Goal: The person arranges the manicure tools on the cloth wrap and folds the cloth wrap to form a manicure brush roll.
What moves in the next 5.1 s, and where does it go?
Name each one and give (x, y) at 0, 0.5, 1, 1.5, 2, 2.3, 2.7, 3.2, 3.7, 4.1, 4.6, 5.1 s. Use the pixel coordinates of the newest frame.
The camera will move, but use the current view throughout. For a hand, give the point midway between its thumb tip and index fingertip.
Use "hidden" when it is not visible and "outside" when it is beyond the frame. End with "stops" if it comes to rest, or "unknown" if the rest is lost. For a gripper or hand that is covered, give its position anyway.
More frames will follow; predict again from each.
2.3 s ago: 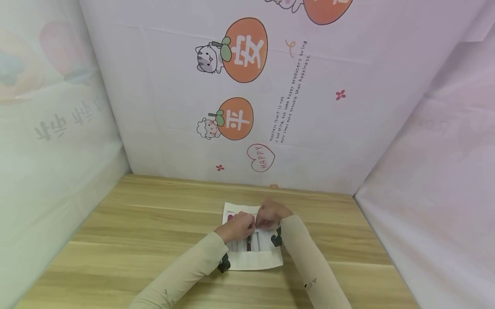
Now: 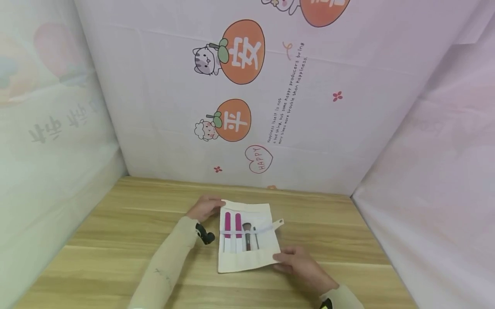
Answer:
white cloth brush roll with tools: (247, 237) (245, 235) (244, 241) (246, 245) (244, 247) (245, 247) (246, 247) (244, 246) (243, 240) stops
left hand: (230, 204) (217, 208) (208, 231) (214, 265) (209, 269) (209, 260) (219, 271) (217, 267) (214, 255) (212, 250) (218, 245) (218, 253)
right hand: (278, 257) (283, 246) (286, 232) (282, 219) (279, 218) (280, 241) (281, 269) (282, 267) (282, 251) (279, 242) (277, 243) (279, 253)

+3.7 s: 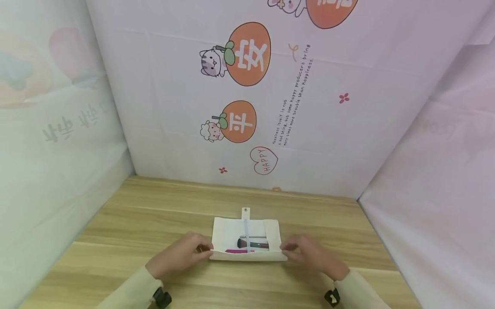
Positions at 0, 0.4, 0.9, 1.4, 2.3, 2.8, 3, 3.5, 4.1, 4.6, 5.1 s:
white cloth brush roll with tools: (247, 240) (247, 240) (246, 240) (247, 239) (247, 233) stops
left hand: (218, 255) (216, 250) (222, 245) (222, 253) (223, 234) (221, 225) (222, 225) (233, 232) (243, 232) stops
right hand: (286, 252) (283, 244) (281, 245) (283, 255) (281, 235) (279, 226) (278, 225) (277, 225) (260, 218) (252, 210) (251, 216)

